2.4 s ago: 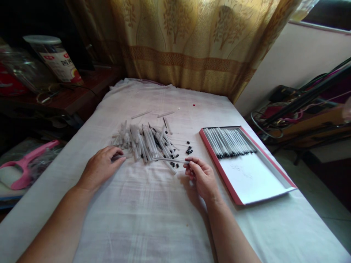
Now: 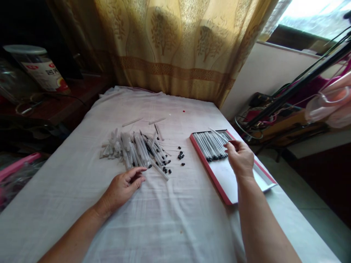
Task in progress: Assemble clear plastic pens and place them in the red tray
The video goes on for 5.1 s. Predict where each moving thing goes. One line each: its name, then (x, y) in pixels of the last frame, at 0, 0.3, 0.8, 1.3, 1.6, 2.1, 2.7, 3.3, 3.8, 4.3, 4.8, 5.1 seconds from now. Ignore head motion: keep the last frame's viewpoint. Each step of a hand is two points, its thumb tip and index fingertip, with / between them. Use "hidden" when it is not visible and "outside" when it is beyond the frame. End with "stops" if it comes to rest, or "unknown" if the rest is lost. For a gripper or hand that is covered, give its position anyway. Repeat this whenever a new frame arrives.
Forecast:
clear plastic pen barrel: hidden hidden hidden hidden hidden hidden (150, 171) (145, 165) (143, 168) (148, 167) (147, 168) (151, 169)
thin black ink refill: hidden hidden hidden hidden hidden hidden hidden hidden (167, 150) (180, 158) (177, 158) (163, 164)
left hand: (144, 178)/(146, 171) (144, 179)/(146, 173) (144, 179)/(146, 174) (144, 179)/(146, 174) (144, 179)/(147, 174) (143, 180)/(147, 175) (137, 173)/(140, 163) (139, 176)/(142, 165) (138, 175)/(141, 169) (137, 173)/(141, 168) (137, 173)/(141, 169) (141, 176)/(144, 172)
right hand: (225, 144)/(224, 142) (223, 145)/(222, 144) (221, 146)/(220, 146) (220, 144)/(218, 143) (182, 150)/(181, 151) (173, 159)/(171, 159) (166, 176)/(162, 175) (172, 156)/(173, 156) (176, 153)/(174, 153) (201, 147)/(200, 149) (195, 149)/(196, 150) (175, 157)/(175, 157)

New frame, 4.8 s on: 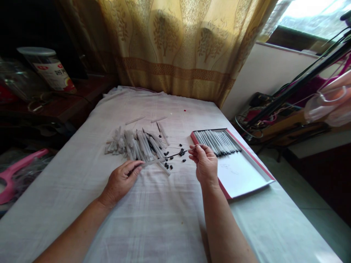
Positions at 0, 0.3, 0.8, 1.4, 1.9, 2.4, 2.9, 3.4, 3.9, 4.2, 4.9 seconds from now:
clear plastic pen barrel: (150, 163) (153, 164) (148, 164) (148, 167) (154, 171) (156, 171) stops
thin black ink refill: (178, 154) (164, 159) hidden hidden hidden hidden hidden hidden hidden hidden hidden
small black pen end plug: hidden hidden hidden (175, 157) (171, 167) (169, 170) stops
left hand: (140, 168)/(144, 165) (144, 171)/(147, 167) (142, 170)/(145, 165) (144, 171)/(147, 167) (146, 175)/(151, 170) stops
right hand: (196, 145)/(196, 146) (176, 153)/(176, 153) (179, 152)/(174, 149) (175, 159)/(171, 156) (171, 166)/(171, 165) (172, 171)/(168, 168) (171, 170)/(169, 174) (171, 173)/(169, 173) stops

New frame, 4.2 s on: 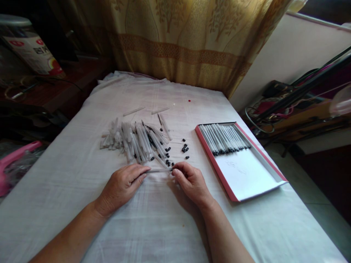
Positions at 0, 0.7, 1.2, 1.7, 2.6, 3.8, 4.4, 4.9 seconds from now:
clear pen cap: hidden hidden hidden hidden hidden (138, 165) (141, 169) (144, 174)
left hand: (146, 174)/(152, 170) (146, 175)/(151, 170) (143, 171)/(143, 172) (143, 170)/(143, 170) (140, 167)/(140, 163) (136, 170)/(138, 163) (140, 175)/(142, 167) (142, 176)/(146, 172)
right hand: (174, 171)/(172, 170) (174, 172)/(171, 170) (176, 169)/(174, 168) (177, 168)/(175, 167) (172, 167)/(172, 164) (179, 164)/(177, 163) (177, 166)/(176, 164) (172, 178)/(168, 174)

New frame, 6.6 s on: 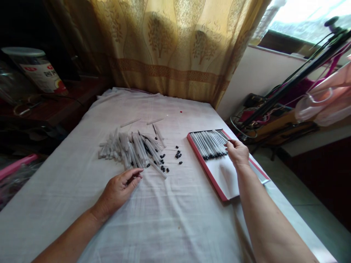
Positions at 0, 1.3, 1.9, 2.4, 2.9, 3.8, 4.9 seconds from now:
clear plastic pen barrel: (160, 136) (160, 136) (168, 142) (140, 164) (137, 163) (138, 168) (139, 170)
thin black ink refill: hidden hidden hidden hidden (156, 151) (167, 155) (167, 163)
left hand: (140, 178)/(142, 171) (140, 179)/(143, 175) (138, 178)/(142, 172) (127, 172)/(128, 167) (127, 171)/(129, 166) (129, 174)/(133, 167) (132, 176)/(136, 169)
right hand: (227, 142)/(225, 141) (170, 146)/(170, 147) (175, 147)/(173, 148) (154, 163)/(150, 165) (162, 158)/(161, 157) (178, 158)/(177, 157) (186, 158)/(185, 159)

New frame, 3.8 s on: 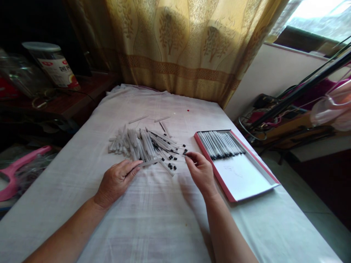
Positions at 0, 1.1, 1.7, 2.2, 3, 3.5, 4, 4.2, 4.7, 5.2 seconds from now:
clear plastic pen barrel: (147, 164) (147, 165) (154, 169) (155, 171) stops
thin black ink refill: (175, 153) (176, 161) hidden hidden hidden hidden hidden hidden hidden hidden
small black pen end plug: hidden hidden (179, 162) (177, 168) (171, 171) stops
left hand: (139, 169)/(142, 163) (141, 171)/(144, 165) (145, 173)/(147, 170) stops
right hand: (186, 156)/(185, 155) (196, 156)/(194, 158) (180, 165)/(175, 161) (177, 169)/(177, 168) (172, 173)/(171, 171) (173, 173)/(169, 170) (171, 172)/(169, 174) (170, 171)/(171, 180) (170, 171)/(168, 175) (171, 171)/(168, 174)

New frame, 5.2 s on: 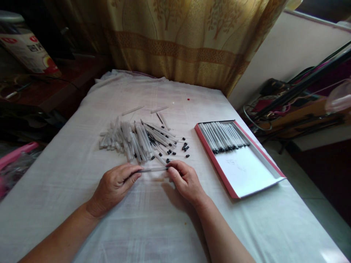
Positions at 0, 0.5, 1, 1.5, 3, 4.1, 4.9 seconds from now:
clear plastic pen barrel: (152, 169) (154, 171) (154, 170) (153, 170) (154, 169) (153, 166) (159, 164)
clear pen cap: hidden hidden hidden hidden hidden (117, 152) (126, 159)
left hand: (140, 175)/(143, 169) (140, 176)/(144, 170) (139, 175)/(143, 169) (140, 176)/(144, 169) (139, 174)/(142, 169) (119, 157)/(122, 152) (123, 162)/(127, 156)
right hand: (169, 169)/(165, 171) (169, 168)/(170, 180) (170, 171)/(167, 169) (170, 170)/(167, 170) (171, 167)/(170, 173) (168, 166)/(167, 166) (176, 163)/(173, 162)

